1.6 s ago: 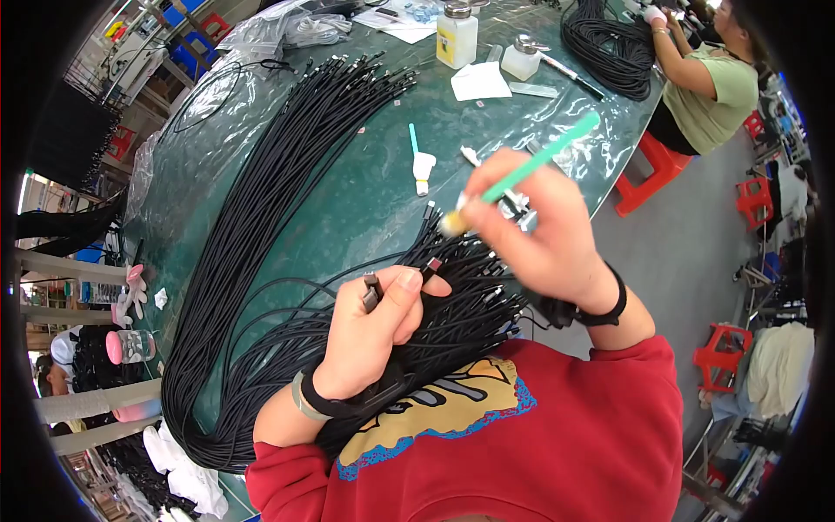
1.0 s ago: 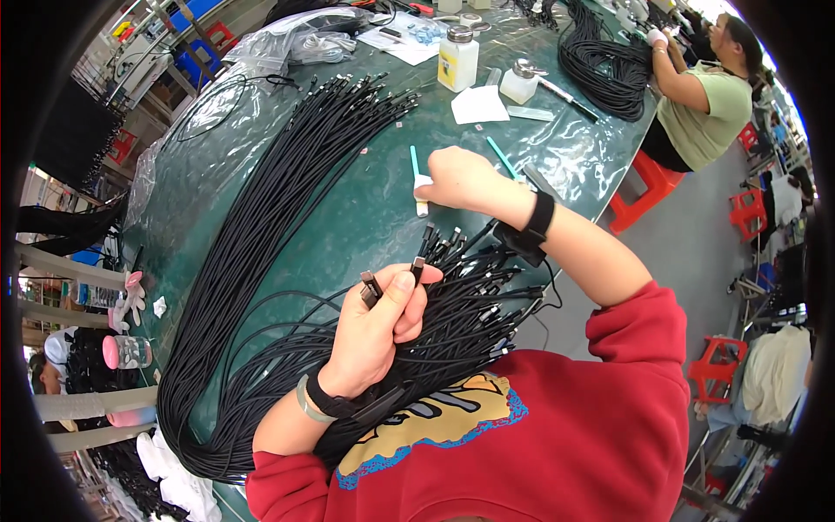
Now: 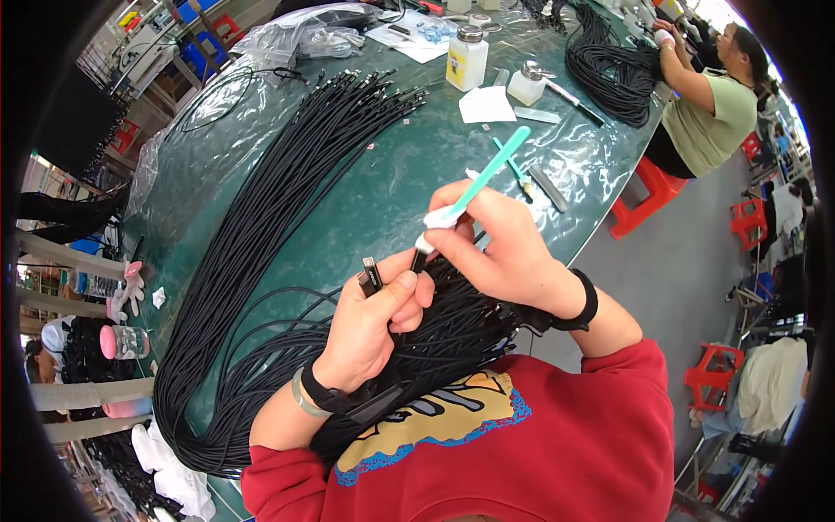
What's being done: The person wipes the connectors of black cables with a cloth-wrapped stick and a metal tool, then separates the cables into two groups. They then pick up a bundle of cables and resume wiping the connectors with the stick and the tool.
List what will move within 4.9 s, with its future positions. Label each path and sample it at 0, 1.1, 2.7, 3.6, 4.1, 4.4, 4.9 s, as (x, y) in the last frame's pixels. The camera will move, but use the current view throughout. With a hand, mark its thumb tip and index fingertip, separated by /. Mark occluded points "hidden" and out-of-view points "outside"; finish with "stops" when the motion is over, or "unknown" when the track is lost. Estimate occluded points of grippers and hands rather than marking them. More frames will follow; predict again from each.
cloth-wrapped green stick: (472, 191) (478, 189) (483, 198) (500, 204) (492, 240) (500, 235) (560, 193)
left hand: (411, 273)/(433, 254) (410, 275)/(435, 259) (421, 286)/(420, 261) (411, 274)/(423, 267) (393, 266)/(413, 293) (397, 269)/(415, 299) (411, 266)/(437, 266)
right hand: (434, 251)/(433, 230) (441, 235)/(443, 213) (440, 244)/(444, 224) (441, 253)/(443, 238) (440, 260)/(445, 247) (448, 252)/(453, 238) (509, 213)/(519, 192)

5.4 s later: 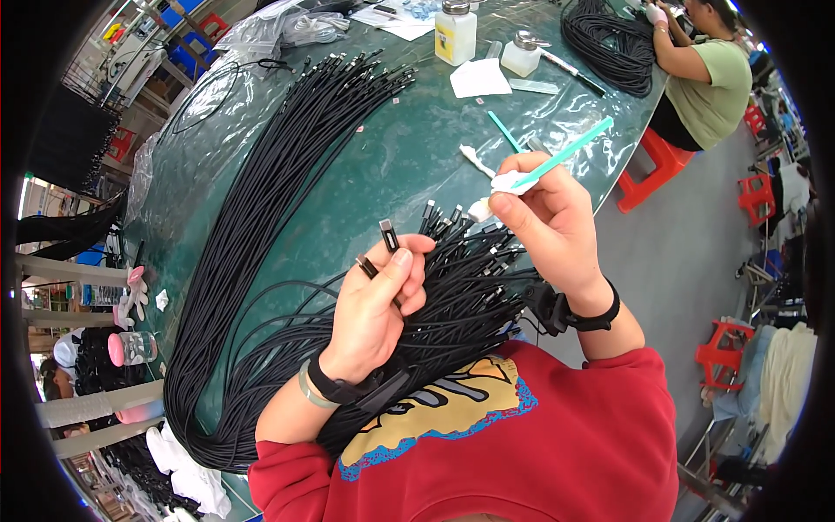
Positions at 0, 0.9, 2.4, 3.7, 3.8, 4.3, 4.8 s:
cloth-wrapped green stick: (541, 168) (486, 226) (518, 173) (509, 210) (501, 212) (512, 208) (518, 184)
small bunch of black cables: (385, 256) (391, 296) (389, 274) (388, 282) stops
left hand: (396, 243)/(420, 234) (416, 276)/(436, 243) (411, 276)/(439, 259) (422, 281)/(424, 257) (425, 286)/(427, 261) (420, 275)/(427, 261) (419, 279)/(421, 254)
right hand: (494, 205)/(496, 178) (434, 261)/(437, 244) (465, 215)/(468, 194) (448, 245)/(449, 230) (446, 244)/(447, 228) (449, 235)/(453, 217) (454, 231)/(460, 208)

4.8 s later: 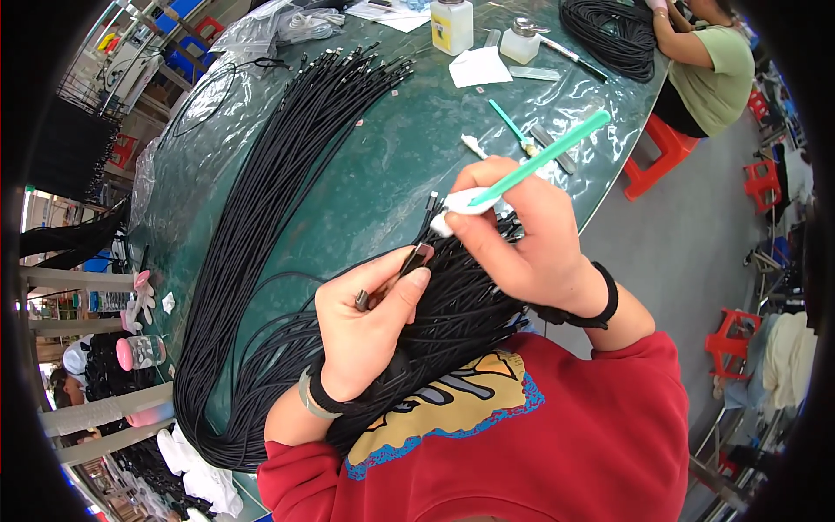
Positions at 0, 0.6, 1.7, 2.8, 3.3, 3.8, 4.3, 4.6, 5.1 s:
cloth-wrapped green stick: (522, 172) (538, 153) (516, 191) (508, 166) (482, 197) (484, 162) (482, 162) (574, 115) (567, 137)
small bunch of black cables: (395, 278) (402, 272) (419, 267) (421, 261) (414, 260) (420, 257) (424, 252) (419, 251) (430, 257)
left hand: (423, 274)/(424, 248) (444, 257)/(451, 226) (428, 287)/(429, 250) (420, 278)/(428, 253) (403, 254)/(430, 248) (406, 258)/(431, 256) (410, 256)/(433, 252) (407, 256)/(429, 248) (415, 265)/(442, 251)
right hand: (456, 224)/(461, 200) (478, 203)/(479, 180) (445, 242)/(448, 222) (452, 217)/(453, 196) (438, 231)/(436, 210) (443, 222)/(439, 197) (448, 219)/(445, 196) (565, 145)/(561, 138) (561, 147)/(570, 137)

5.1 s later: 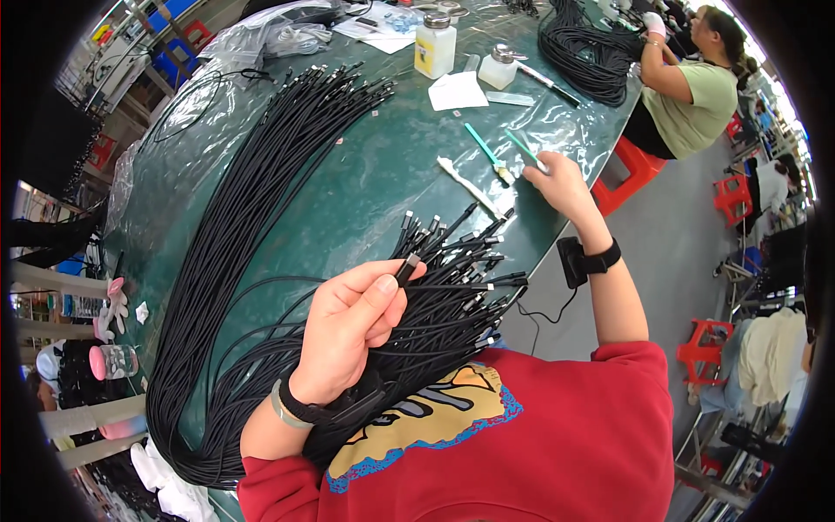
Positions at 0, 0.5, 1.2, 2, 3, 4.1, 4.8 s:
cloth-wrapped green stick: (535, 159) (436, 258) (387, 208) (445, 207) (418, 224) (430, 206) (405, 265)
flat grey metal file: (528, 157) (411, 260) (375, 224) (418, 230) (405, 250) (412, 230) (384, 253)
small bunch of black cables: (406, 271) (404, 282) (420, 295) (400, 284) (395, 294) (389, 281) (383, 285)
left hand: (391, 279)/(417, 266) (391, 287)/(413, 271) (407, 305)/(425, 291) (391, 303)/(416, 288) (396, 313)/(405, 286) (384, 297)/(384, 276) (366, 279)/(400, 300)
right hand: (529, 169)/(538, 160) (435, 281)/(413, 254) (393, 241)/(375, 228) (437, 231)/(413, 201) (413, 265)/(386, 211) (418, 243)/(398, 196) (422, 278)/(387, 226)

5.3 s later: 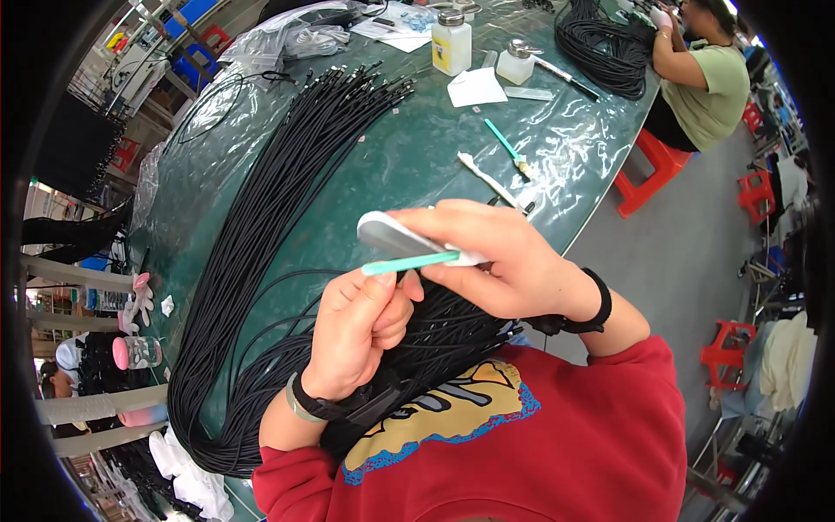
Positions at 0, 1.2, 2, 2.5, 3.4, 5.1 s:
cloth-wrapped green stick: (425, 260) (543, 145) stops
flat grey metal file: (408, 241) hidden (529, 163) stops
blade with white-wrapped handle: (492, 183) (498, 144) (508, 274) (511, 275) (524, 275) (501, 313)
small bunch of black cables: (398, 278) (407, 266) (412, 274) (413, 276) (416, 279) (403, 288)
left hand: (383, 263)/(413, 294) (400, 270)/(422, 257) (407, 289)/(422, 265) (409, 289)/(424, 264) (407, 296)/(419, 262) (407, 300)/(392, 290)
right hand: (445, 269)/(410, 224) (505, 178)/(514, 176) (463, 278)/(467, 270) (462, 278)/(464, 274) (461, 282)/(467, 279) (441, 314)/(448, 296)

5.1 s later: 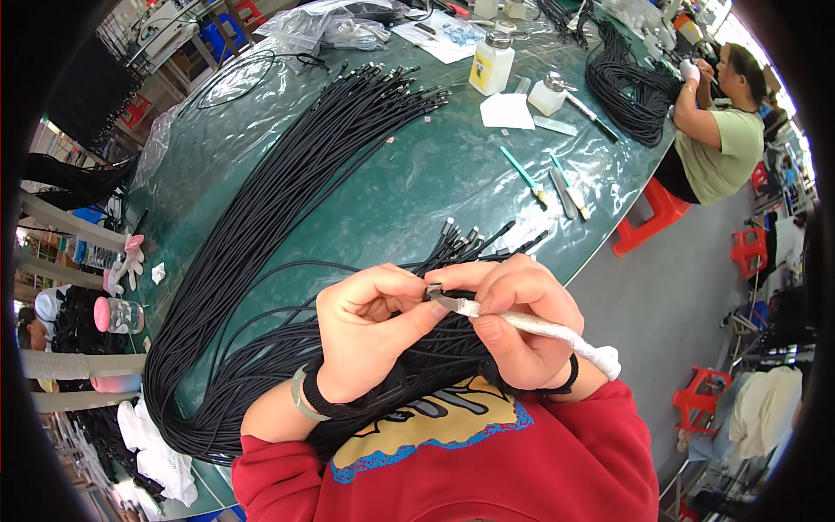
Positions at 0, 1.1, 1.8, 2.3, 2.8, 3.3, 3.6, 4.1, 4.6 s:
flat grey metal file: (562, 194) (562, 194) (562, 194) (560, 184) (559, 179) (520, 231) (476, 291) (464, 251) (484, 227)
blade with white-wrapped handle: (535, 326) (543, 324) (550, 303) (483, 183) stops
small bunch of black cables: (433, 292) (431, 294) (434, 287) (440, 281) (443, 284) (443, 296) (440, 297) (451, 299) (418, 278)
left hand: (434, 304)/(424, 293) (439, 310)/(429, 295) (440, 305)/(432, 295) (446, 283)/(463, 293) (438, 299)/(456, 280) (438, 309)/(457, 295) (437, 307)/(456, 293) (444, 314)/(460, 306) (434, 288)/(453, 273)
right hand: (478, 321)/(485, 305) (491, 318)/(495, 312) (498, 295)/(501, 295) (517, 190)/(524, 188) (569, 196)/(576, 194) (547, 250)/(525, 202) (499, 311)/(477, 255) (483, 276)/(463, 222) (498, 253)/(476, 216)

